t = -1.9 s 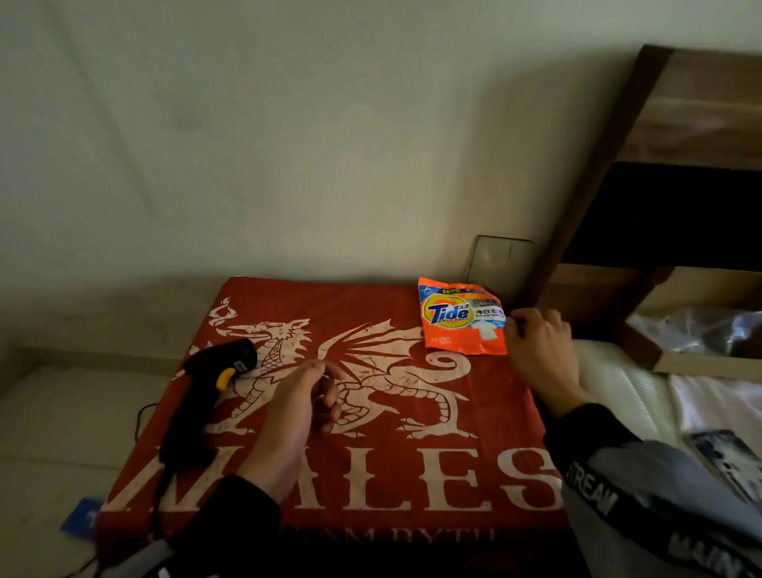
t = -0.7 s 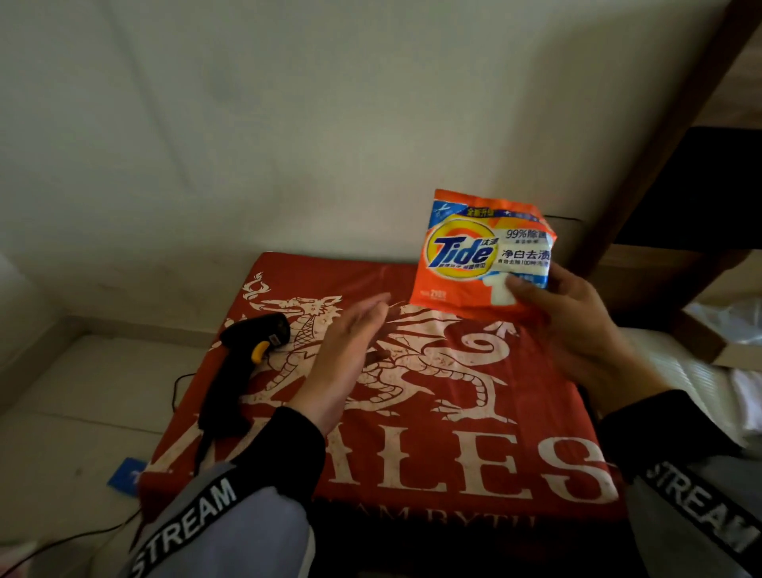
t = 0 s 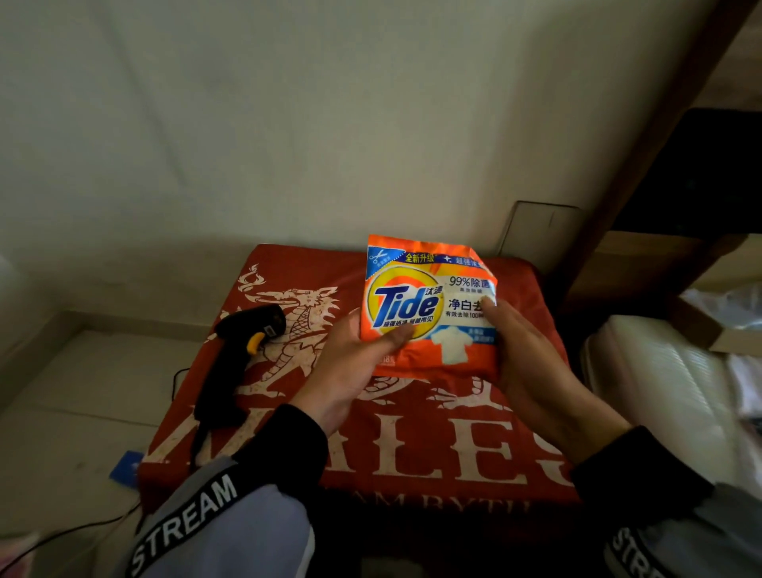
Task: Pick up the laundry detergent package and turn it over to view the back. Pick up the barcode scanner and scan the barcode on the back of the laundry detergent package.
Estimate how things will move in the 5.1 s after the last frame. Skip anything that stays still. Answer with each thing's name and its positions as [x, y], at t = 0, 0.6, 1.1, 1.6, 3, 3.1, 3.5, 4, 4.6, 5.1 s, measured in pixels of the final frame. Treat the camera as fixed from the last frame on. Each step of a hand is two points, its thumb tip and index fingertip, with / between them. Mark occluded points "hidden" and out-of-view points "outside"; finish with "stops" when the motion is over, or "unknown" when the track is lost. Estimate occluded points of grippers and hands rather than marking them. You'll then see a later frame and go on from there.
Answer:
orange Tide detergent packet: [430, 307] [428, 308] [434, 279] [441, 299] [416, 327] [423, 321] [441, 317] [457, 307] [470, 301] [465, 303]
black barcode scanner with yellow trigger: [235, 354] [235, 354] [235, 354] [235, 354] [235, 354] [235, 354] [237, 359] [300, 331] [371, 359] [313, 344]
left hand: [415, 328]/[410, 314] [399, 309]/[408, 311] [440, 325]/[437, 289] [392, 309]/[399, 288] [368, 316]/[360, 320] [327, 315]/[316, 310] [264, 357]/[221, 360] [328, 325]/[317, 306] [399, 356]/[382, 322] [342, 340]/[328, 316]
right hand: [482, 300]/[464, 298] [475, 306]/[467, 301] [401, 325]/[407, 298] [466, 309]/[446, 316] [445, 313]/[431, 319] [450, 309]/[437, 312] [466, 307]/[451, 310] [477, 300]/[463, 303] [483, 298]/[468, 304] [485, 296]/[473, 303]

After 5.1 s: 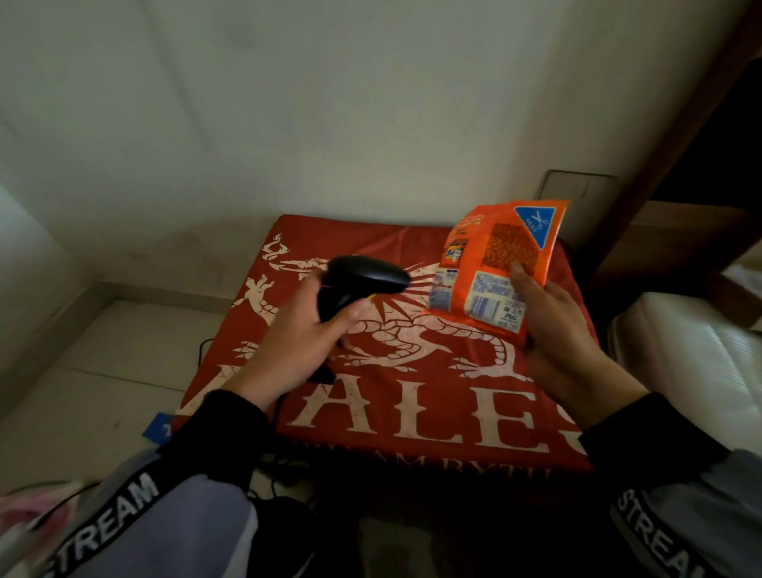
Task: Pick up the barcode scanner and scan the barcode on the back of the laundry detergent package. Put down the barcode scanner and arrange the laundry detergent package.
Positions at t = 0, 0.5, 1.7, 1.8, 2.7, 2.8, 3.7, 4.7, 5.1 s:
orange Tide detergent packet: [495, 268] [479, 275] [469, 277] [466, 276] [441, 287] [432, 293] [427, 322] [421, 316] [424, 325]
black barcode scanner with yellow trigger: [339, 305] [267, 318] [264, 325] stops
left hand: [368, 301]/[353, 280] [276, 284]/[277, 289] [404, 311]/[388, 310] [411, 305]/[405, 311] [401, 302]/[409, 293] [394, 288]/[409, 291] [396, 285]/[404, 291] [401, 333]/[398, 306] [392, 330]/[396, 314]
right hand: [515, 264]/[502, 270] [499, 269]/[488, 275] [492, 269]/[477, 272] [491, 268]/[477, 271] [452, 301]/[444, 292] [446, 309]/[438, 297] [452, 289]/[440, 296] [458, 308]/[443, 314] [457, 325]/[449, 323]

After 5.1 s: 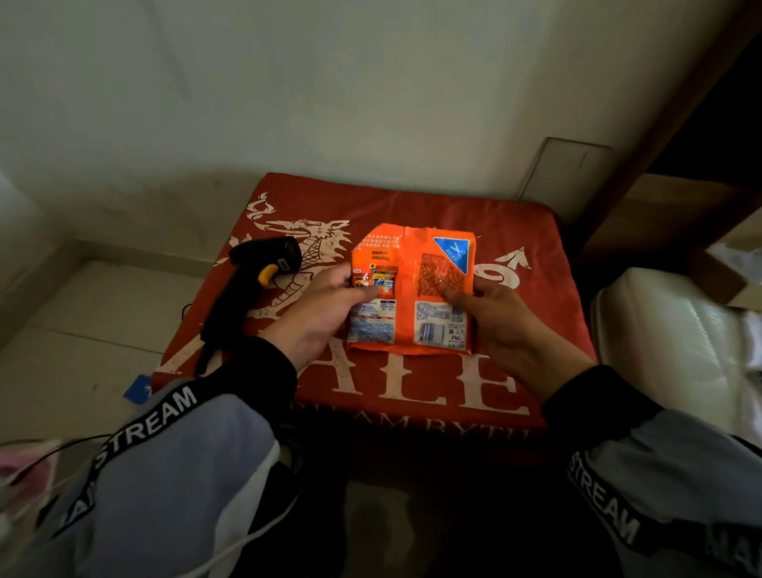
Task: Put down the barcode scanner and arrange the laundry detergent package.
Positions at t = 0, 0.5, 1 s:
left hand: [379, 293]/[384, 278] [377, 290]/[385, 257] [370, 280]/[376, 264]
right hand: [445, 291]/[437, 289] [449, 294]/[465, 259] [452, 295]/[442, 268]

